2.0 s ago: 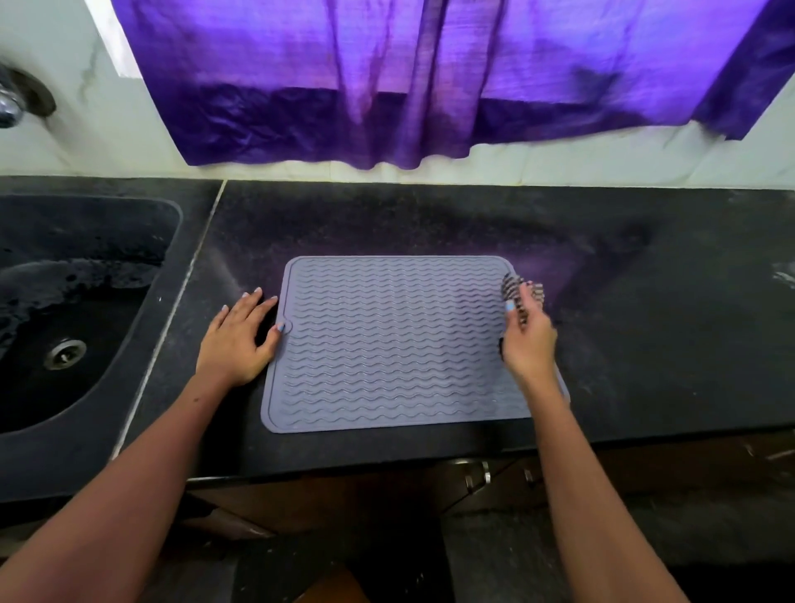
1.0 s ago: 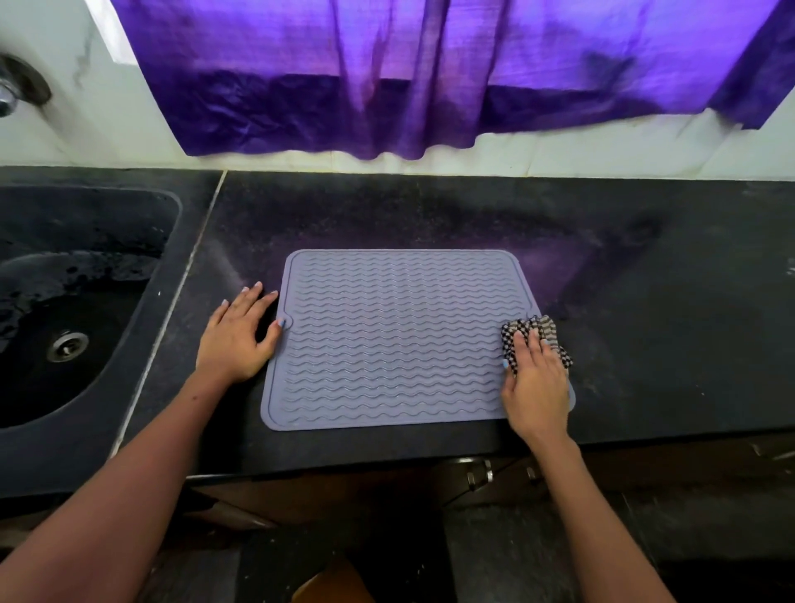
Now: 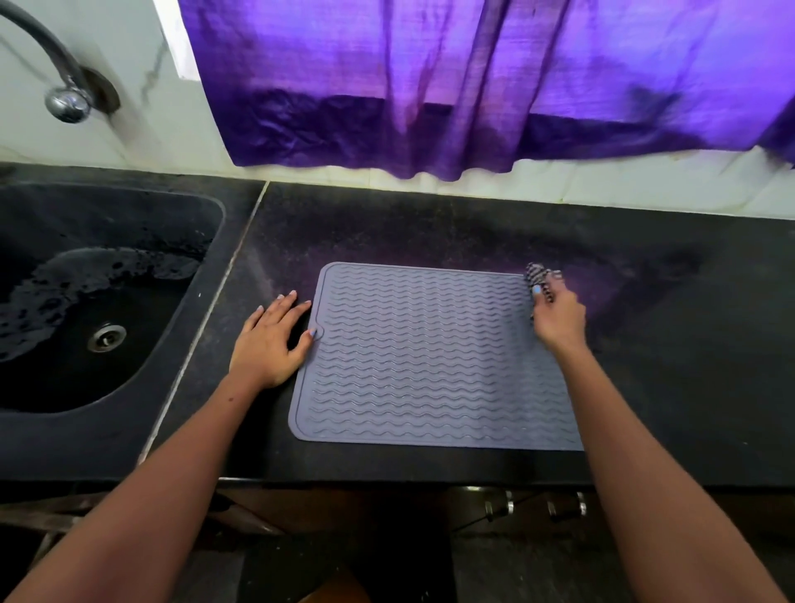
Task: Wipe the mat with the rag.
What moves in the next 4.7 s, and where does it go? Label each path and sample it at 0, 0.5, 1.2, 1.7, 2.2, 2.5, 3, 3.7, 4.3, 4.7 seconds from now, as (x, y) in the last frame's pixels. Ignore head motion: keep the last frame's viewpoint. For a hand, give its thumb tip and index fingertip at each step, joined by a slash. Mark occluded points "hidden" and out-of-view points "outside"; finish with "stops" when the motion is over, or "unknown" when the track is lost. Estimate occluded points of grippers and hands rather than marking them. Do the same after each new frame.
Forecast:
black and white checkered rag: (539, 280) (538, 296) (462, 289) (397, 280) (369, 258) (355, 277) (337, 304) (343, 330) (333, 346) (336, 343)
right hand: (539, 292)/(547, 280) (526, 275)/(525, 281) (460, 277)/(456, 275) (387, 307)/(393, 273) (361, 271)/(371, 251) (344, 299)/(351, 270) (322, 334)/(330, 297) (329, 369)/(338, 322) (308, 383)/(323, 337) (338, 333)/(336, 318)

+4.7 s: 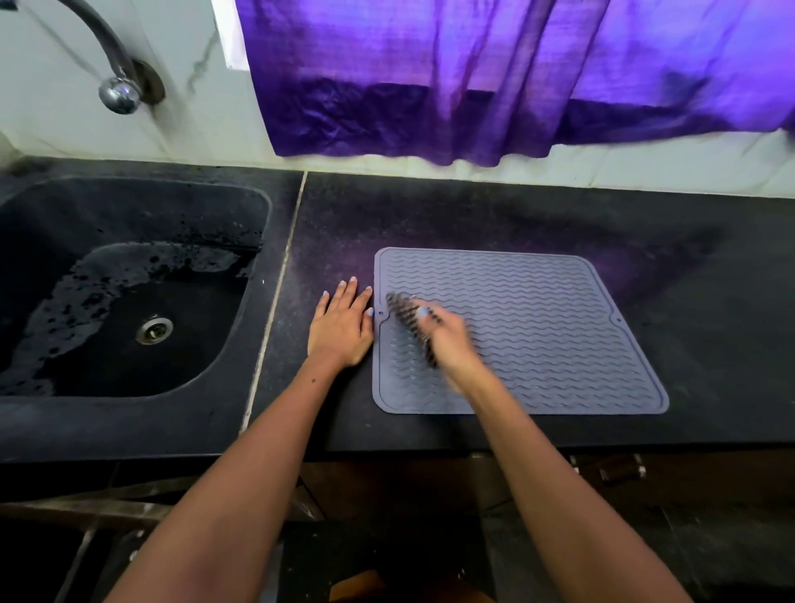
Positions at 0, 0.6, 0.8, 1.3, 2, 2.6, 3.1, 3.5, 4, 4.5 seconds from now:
black and white checkered rag: (411, 321) (451, 309) (504, 290) (488, 308) (522, 307) (547, 311) (576, 321) (572, 323) (590, 327) (635, 353)
right hand: (416, 311)/(408, 298) (439, 328)/(434, 302) (508, 278)/(496, 269) (479, 316)/(474, 298) (521, 303)/(514, 291) (526, 330)/(530, 301) (548, 339)/(566, 311) (574, 308)/(567, 302) (570, 346)/(580, 316) (614, 363)/(635, 343)

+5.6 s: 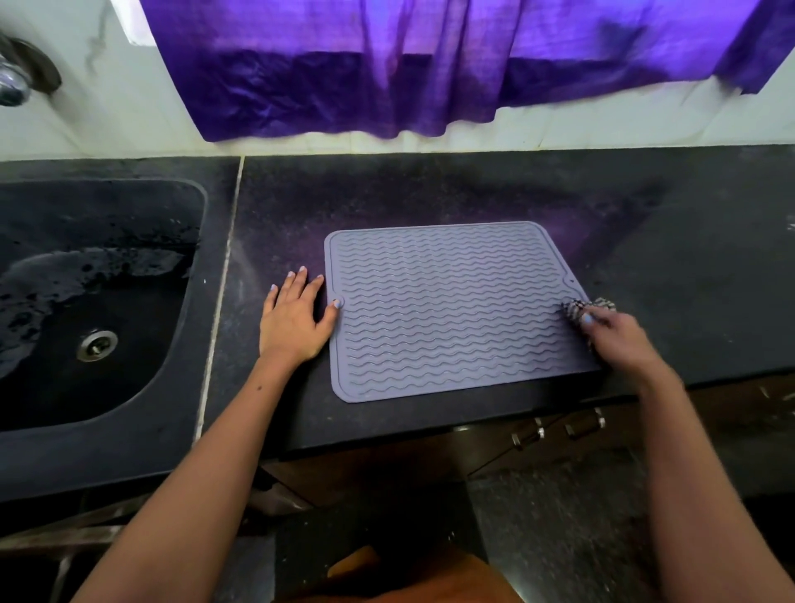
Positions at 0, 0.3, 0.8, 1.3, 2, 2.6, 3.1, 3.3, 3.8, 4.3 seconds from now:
black and white checkered rag: (586, 313) (545, 303) (542, 291) (440, 285) (418, 275) (401, 269) (402, 268) (397, 260) (401, 261) (421, 243)
left hand: (334, 300)/(317, 274) (332, 301)/(316, 275) (333, 300)/(315, 273) (333, 300)/(316, 272) (400, 308)/(398, 269) (372, 257)/(381, 263) (387, 237)/(401, 242) (375, 229)/(390, 238) (398, 230)/(402, 227) (387, 267)/(393, 223)
right hand: (581, 316)/(576, 314) (535, 311)/(550, 291) (549, 269)/(544, 277) (437, 311)/(432, 279) (426, 254)/(406, 263) (455, 205)/(409, 252) (402, 224)/(400, 228) (410, 242)/(399, 231) (405, 199)/(398, 208) (426, 193)/(415, 188)

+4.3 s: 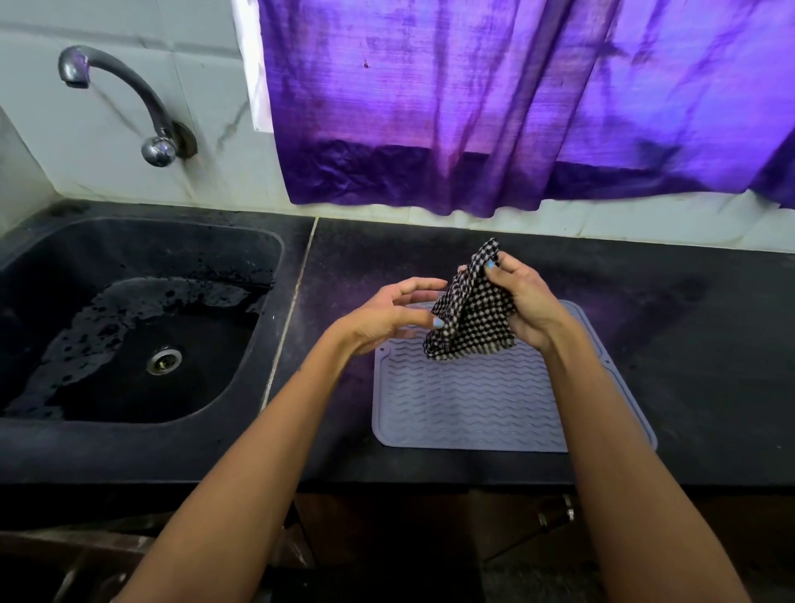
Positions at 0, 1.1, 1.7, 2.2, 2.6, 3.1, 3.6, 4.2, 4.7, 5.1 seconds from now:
black and white checkered rag: (471, 308) (441, 363) (436, 357) (445, 372) (462, 353) (450, 341) (433, 338) (452, 309) (487, 324) (479, 337)
left hand: (439, 325)/(447, 288) (415, 373)/(420, 362) (411, 340)/(413, 331) (407, 360)/(422, 343) (432, 328)/(453, 321) (445, 325)/(442, 334) (388, 341)/(376, 316) stops
right hand: (480, 267)/(471, 262) (466, 383)/(455, 369) (447, 349)/(439, 331) (433, 364)/(429, 356) (458, 335)/(436, 338) (446, 342)/(443, 328) (437, 356)/(427, 328) (459, 324)/(461, 297) (487, 310)/(482, 303) (477, 359)/(482, 332)

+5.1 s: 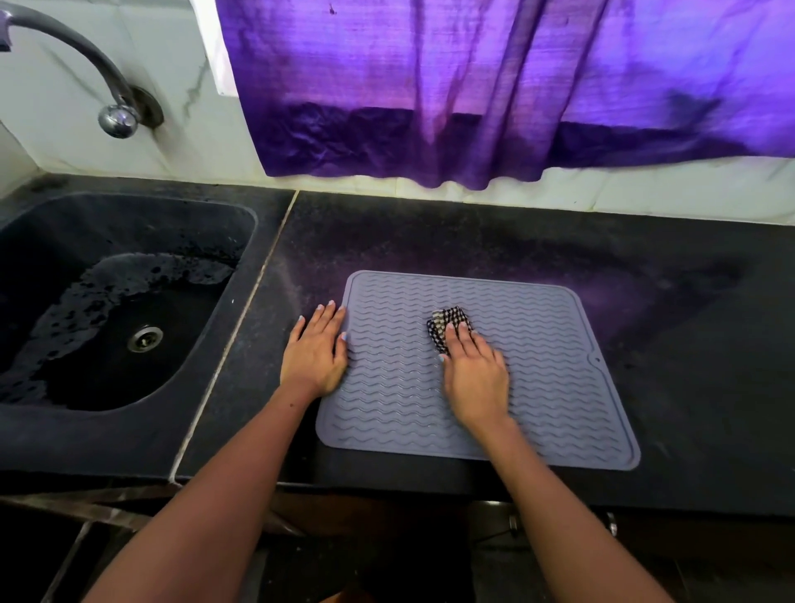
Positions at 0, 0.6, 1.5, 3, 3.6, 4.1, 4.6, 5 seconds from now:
black and white checkered rag: (448, 328) (482, 334) (544, 341) (547, 368) (488, 360) (484, 373) (425, 362) (393, 373)
left hand: (342, 334)/(339, 305) (340, 332)/(339, 306) (338, 332)/(338, 305) (336, 341)/(338, 312) (337, 352)/(332, 322) (335, 349)/(332, 321) (333, 350)/(329, 322) (330, 360)/(327, 331)
right hand: (443, 353)/(453, 323) (475, 357)/(482, 329) (547, 324)/(546, 315) (543, 388)/(555, 362) (485, 376)/(488, 352) (474, 366)/(473, 345) (424, 389)/(422, 358) (397, 392)/(400, 365)

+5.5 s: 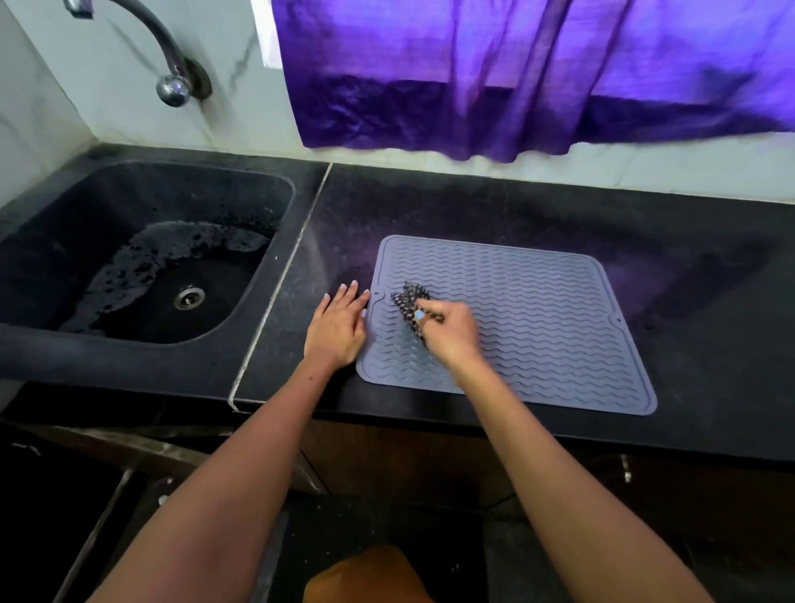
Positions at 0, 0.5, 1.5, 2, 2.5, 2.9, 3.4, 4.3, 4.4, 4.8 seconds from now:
black and white checkered rag: (414, 307) (405, 320) (406, 301) (452, 297) (499, 282) (486, 303) (548, 310) (647, 326) (648, 342) (628, 335)
left hand: (360, 308)/(364, 286) (360, 309)/(363, 285) (368, 307)/(373, 280) (368, 300)/(363, 276) (372, 303)/(366, 280) (370, 304)/(366, 279) (371, 306)/(365, 281) (374, 306)/(364, 285) (372, 300)/(365, 284) (374, 288)/(367, 266)
right hand: (418, 312)/(417, 297) (411, 310)/(401, 296) (409, 329)/(402, 300) (448, 327)/(450, 295) (500, 302)/(505, 280) (491, 324)/(486, 300) (541, 338)/(545, 306) (646, 337)/(653, 326) (642, 364)/(652, 346) (641, 334)/(635, 331)

